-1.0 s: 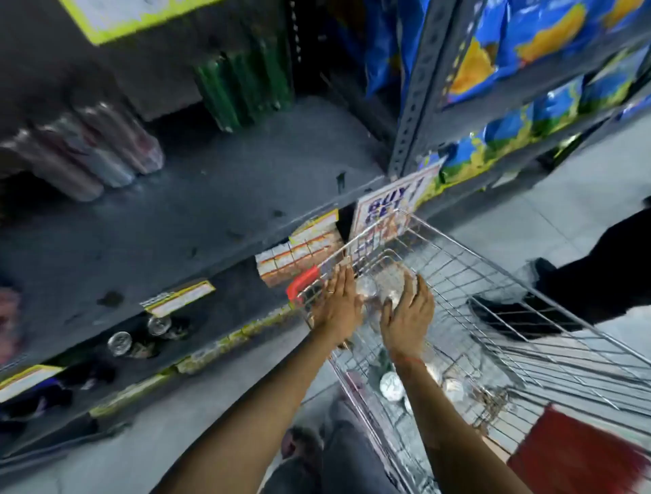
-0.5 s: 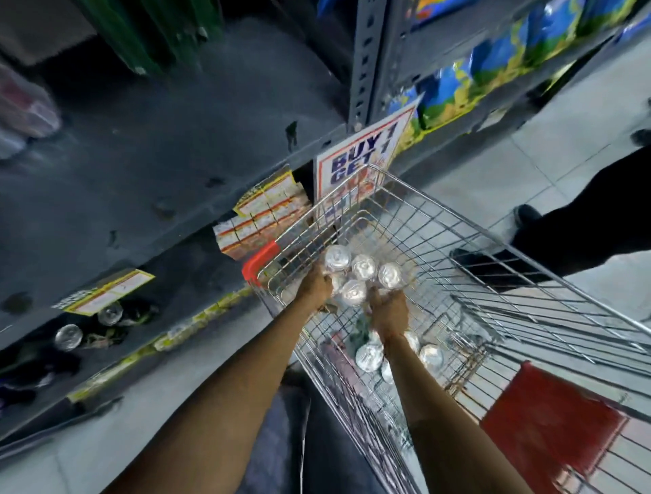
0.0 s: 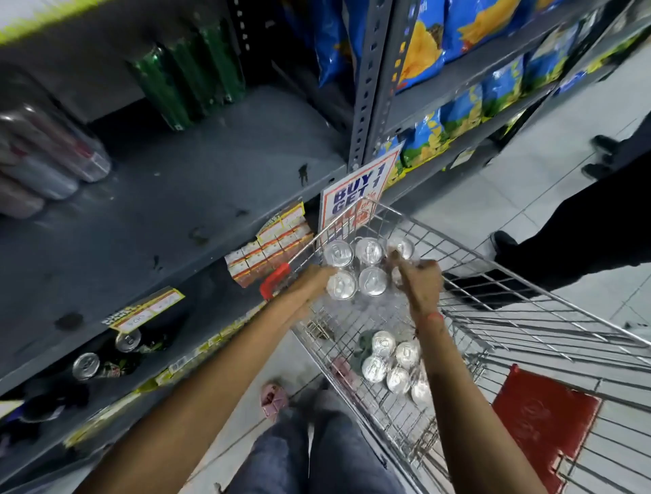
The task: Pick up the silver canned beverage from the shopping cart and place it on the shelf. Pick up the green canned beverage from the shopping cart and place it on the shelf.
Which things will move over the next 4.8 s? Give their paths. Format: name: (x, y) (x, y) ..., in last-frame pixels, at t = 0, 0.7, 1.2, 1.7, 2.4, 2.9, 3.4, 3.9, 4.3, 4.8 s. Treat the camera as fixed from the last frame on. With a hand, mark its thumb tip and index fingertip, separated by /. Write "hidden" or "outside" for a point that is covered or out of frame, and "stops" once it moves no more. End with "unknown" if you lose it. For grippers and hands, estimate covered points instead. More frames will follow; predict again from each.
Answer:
six-pack of silver cans: (368, 269) (231, 209) (112, 233) (106, 233) (81, 250) stops
six-pack of green cans: (395, 367) (395, 367) hidden hidden (388, 361) (400, 367) (391, 310) (283, 165) (227, 131) (234, 140)
left hand: (338, 272)/(343, 275) (89, 216)/(114, 222) outside (72, 264)/outside (379, 339)/(369, 330) (378, 358)/(374, 350) (361, 309)/(363, 314) (225, 167)/(233, 167) (190, 138)/(193, 137) (249, 192)/(226, 192)
right hand: (388, 249)/(401, 270) (231, 134)/(260, 172) (20, 172)/(52, 197) (107, 183)/(132, 168) (405, 337)/(429, 330) (402, 370)/(409, 379) (418, 286)/(426, 309) (336, 109)/(345, 125) (260, 80)/(262, 84) (290, 85)/(285, 111)

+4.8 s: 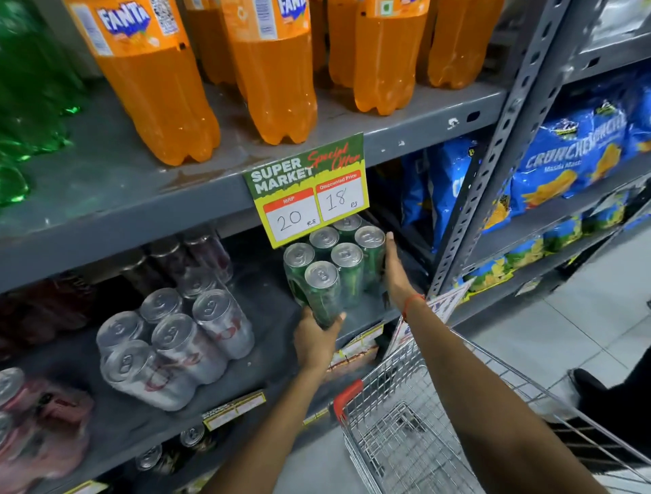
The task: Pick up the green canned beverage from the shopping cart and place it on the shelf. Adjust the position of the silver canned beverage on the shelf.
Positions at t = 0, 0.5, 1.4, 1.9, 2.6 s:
six-pack of silver cans: (175, 341) (175, 341) (175, 341) (211, 317) (235, 313)
six-pack of green cans: (335, 267) (354, 271) (355, 272) stops
left hand: (347, 314)/(324, 310) (352, 318)/(332, 310) (343, 318)/(320, 302) (188, 386)/(118, 376) (181, 398)/(157, 381)
right hand: (387, 233)/(373, 244) (410, 249)/(385, 254) (410, 276)/(408, 276) (217, 327)/(238, 302) (216, 351)/(235, 335)

